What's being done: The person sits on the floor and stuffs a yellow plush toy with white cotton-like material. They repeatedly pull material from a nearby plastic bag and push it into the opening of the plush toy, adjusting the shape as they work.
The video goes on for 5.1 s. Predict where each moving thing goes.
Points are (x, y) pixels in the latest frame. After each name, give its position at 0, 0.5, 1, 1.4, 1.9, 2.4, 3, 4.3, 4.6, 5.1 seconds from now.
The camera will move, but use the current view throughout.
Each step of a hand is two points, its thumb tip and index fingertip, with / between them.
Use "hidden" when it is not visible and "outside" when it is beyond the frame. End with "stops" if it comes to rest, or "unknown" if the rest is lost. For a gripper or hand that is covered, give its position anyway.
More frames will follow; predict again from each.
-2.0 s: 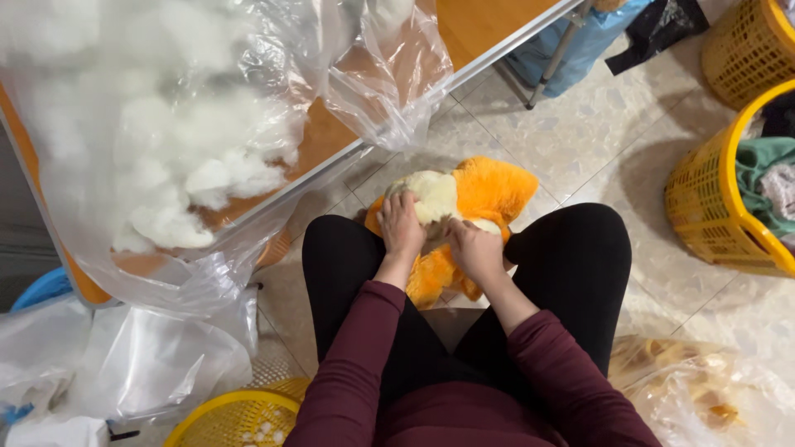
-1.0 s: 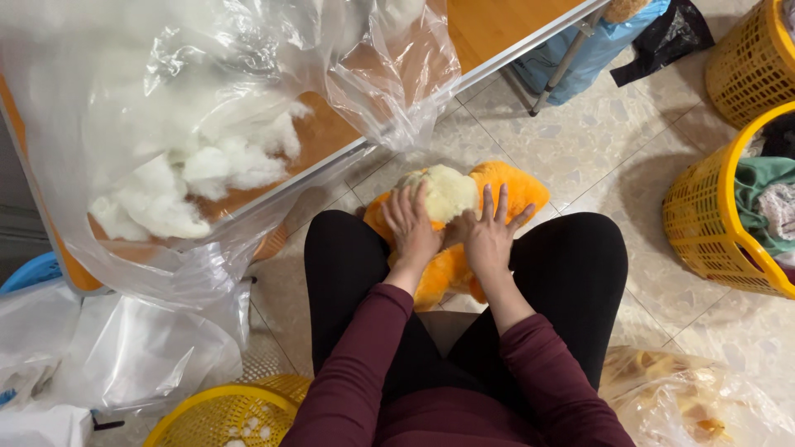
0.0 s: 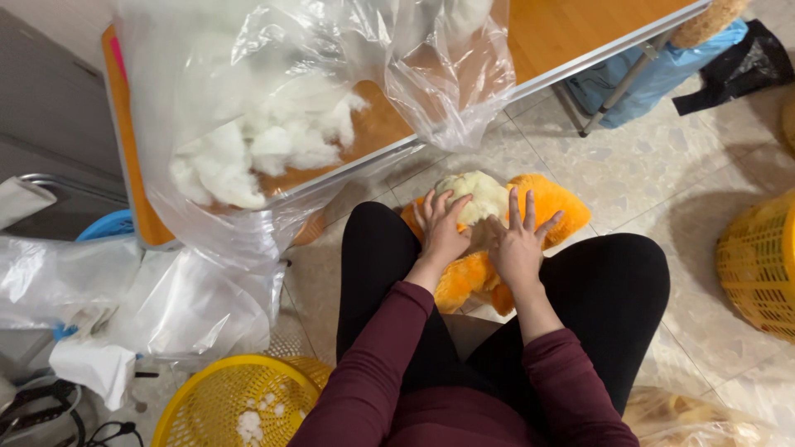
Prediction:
large tuft of white stuffing: (298, 149) (298, 149) (298, 149) (298, 149) (349, 168) (323, 158) (410, 198) hidden hidden hidden
left hand: (464, 230)/(471, 201) (456, 227)/(461, 199) (442, 203)/(422, 171) (341, 166)/(320, 140) (379, 206)/(381, 193) (351, 173)/(303, 179) (419, 216)/(418, 214) (476, 238)/(471, 211) (459, 242)/(437, 193) (478, 243)/(459, 195)

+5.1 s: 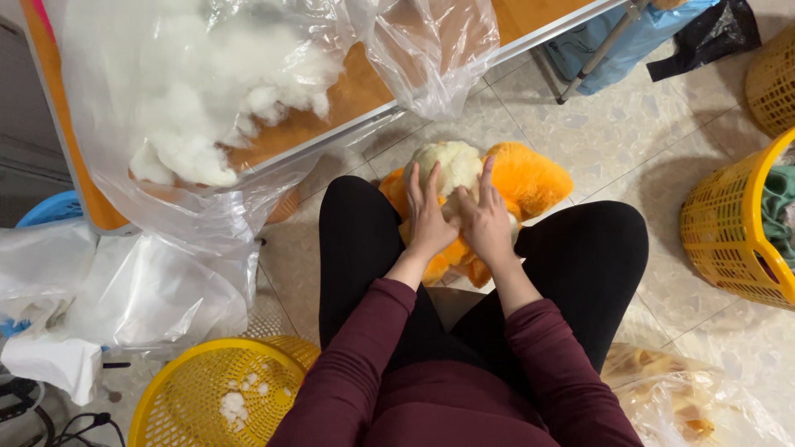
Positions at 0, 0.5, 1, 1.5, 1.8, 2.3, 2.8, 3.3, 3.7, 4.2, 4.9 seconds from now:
small tuft of white stuffing: hidden hidden hidden hidden hidden hidden hidden (303, 77) (303, 77) (321, 93) (311, 86)
left hand: (457, 212)/(437, 162) (447, 213)/(416, 161) (440, 200)/(420, 156) (451, 206)/(417, 159) (424, 190)/(410, 149) (444, 193)/(417, 144) (424, 188)/(421, 165) (430, 185)/(411, 144) (334, 94)/(305, 72) (320, 122)/(334, 113) (327, 90)/(281, 68)
right hand: (468, 210)/(458, 188) (464, 209)/(458, 187) (465, 208)/(457, 188) (463, 208)/(456, 186) (465, 217)/(450, 191) (458, 226)/(441, 196) (460, 220)/(452, 193) (455, 218)/(449, 197) (455, 213)/(445, 193) (457, 213)/(446, 192) (464, 218)/(449, 191)

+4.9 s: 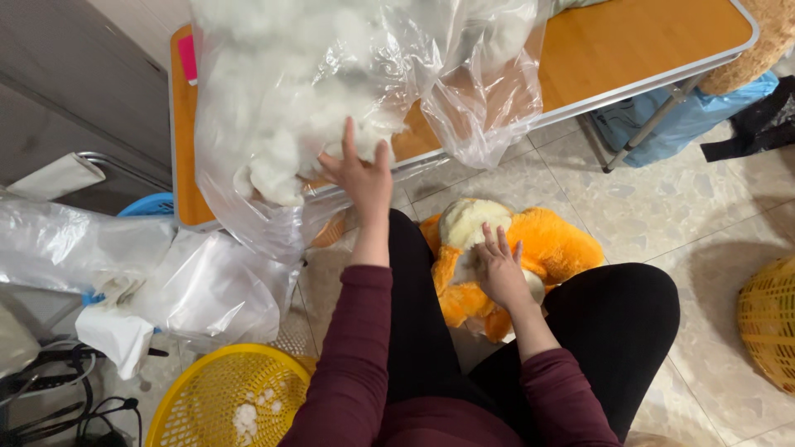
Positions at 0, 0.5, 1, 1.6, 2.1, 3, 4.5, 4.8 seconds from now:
small tuft of white stuffing: (371, 144) (391, 134) (464, 188) hidden hidden hidden hidden hidden
left hand: (384, 148)/(350, 128) (414, 171)/(413, 152) (448, 208)/(454, 205) (477, 281)/(478, 274) (465, 247)/(452, 202) (453, 242)/(440, 213) (408, 213)/(381, 179) (348, 180)/(298, 170)
right hand: (489, 273)/(478, 246) (488, 273)/(479, 248) (491, 271)/(480, 245) (490, 274)/(486, 248) (484, 296)/(476, 259) (467, 301)/(464, 261) (473, 284)/(465, 252) (475, 287)/(465, 254)

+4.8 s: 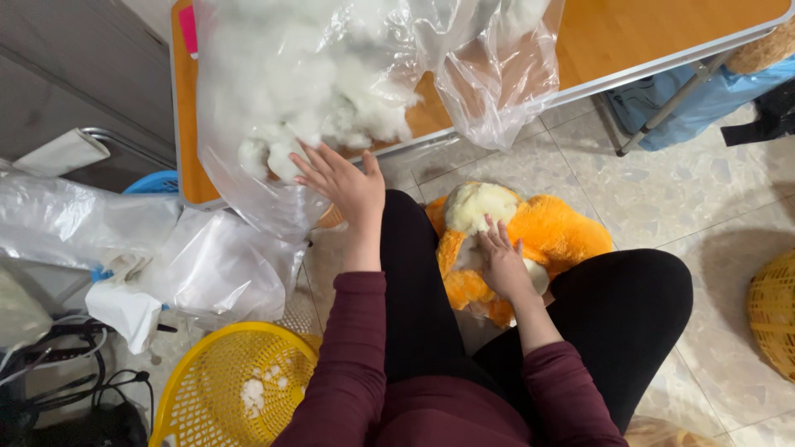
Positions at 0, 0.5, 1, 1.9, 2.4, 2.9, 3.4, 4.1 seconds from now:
small tuft of white stuffing: (288, 161) (422, 135) (352, 133) hidden hidden hidden hidden hidden
left hand: (365, 149)/(315, 136) (438, 174)/(411, 141) (368, 155)/(345, 137) (491, 260)/(494, 256) (490, 248)/(460, 204) (476, 243)/(455, 197) (459, 215)/(454, 190) (459, 217)/(456, 198)
right hand: (489, 265)/(480, 231) (490, 260)/(482, 230) (494, 262)/(482, 230) (507, 251)/(507, 219) (498, 256)/(502, 224) (499, 270)/(495, 233) (481, 283)/(476, 242) (481, 282)/(473, 241)

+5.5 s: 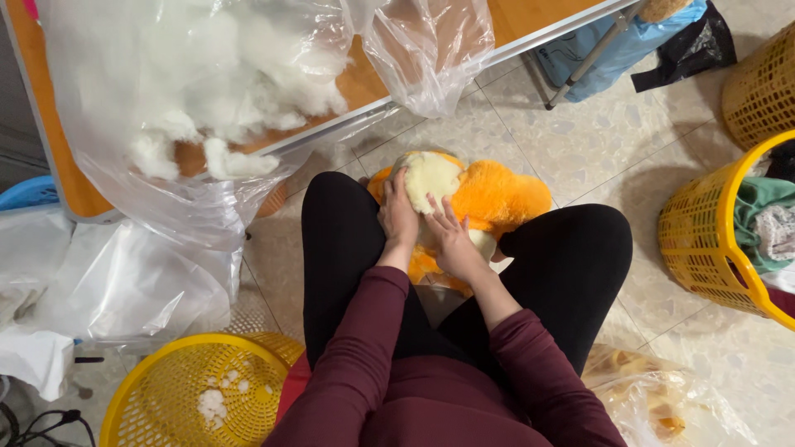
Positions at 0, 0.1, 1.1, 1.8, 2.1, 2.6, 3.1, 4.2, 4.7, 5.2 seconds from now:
orange and cream plush toy: (453, 215) (452, 215) (482, 190) (476, 195) (478, 199) (464, 205) (467, 203) (458, 205) (455, 202) (461, 194)
left hand: (418, 199)/(404, 166) (418, 199)/(404, 165) (460, 187)/(450, 192) (441, 196)/(434, 195) (446, 204)/(437, 202) (468, 243)/(458, 188) (450, 220)/(454, 211) (408, 200)/(412, 183) (416, 199)/(417, 187) (420, 199)/(419, 183)
right hand: (444, 250)/(425, 214) (445, 249)/(427, 212) (527, 187)/(509, 156) (505, 195)/(493, 175) (503, 209)/(488, 183) (457, 218)/(455, 196) (462, 211)/(460, 190) (458, 221)/(482, 171) (478, 211)/(490, 181) (492, 191)/(494, 179)

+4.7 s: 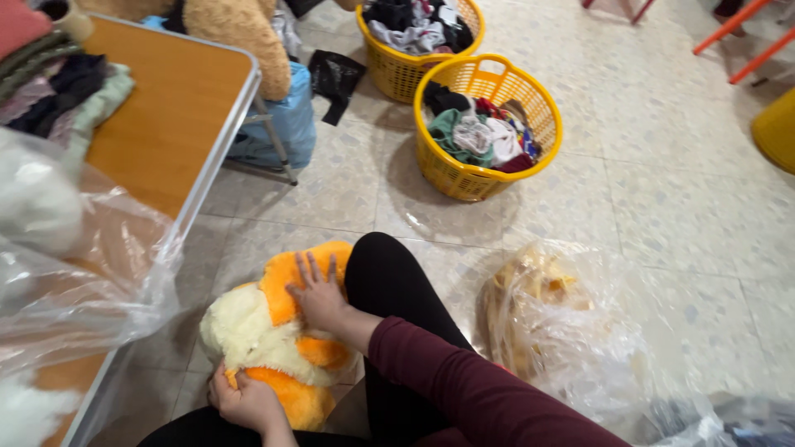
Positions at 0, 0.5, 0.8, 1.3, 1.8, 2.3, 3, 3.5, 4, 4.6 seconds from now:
left hand: (238, 371)/(228, 363) (242, 368)/(226, 359) (253, 368)/(241, 358) (264, 357)/(250, 350) (272, 352)/(267, 351) (270, 345)/(255, 347) (256, 351)/(251, 353) (278, 349)/(245, 331) (249, 346)/(240, 342) (263, 345)/(243, 331)
right hand: (302, 315)/(287, 286) (287, 300)/(280, 290) (274, 311)/(273, 291) (267, 350)/(291, 326) (274, 341)/(289, 332) (279, 335)/(287, 329) (293, 345)/(305, 324) (281, 341)/(284, 289) (288, 326)/(303, 312) (285, 316)/(296, 307)

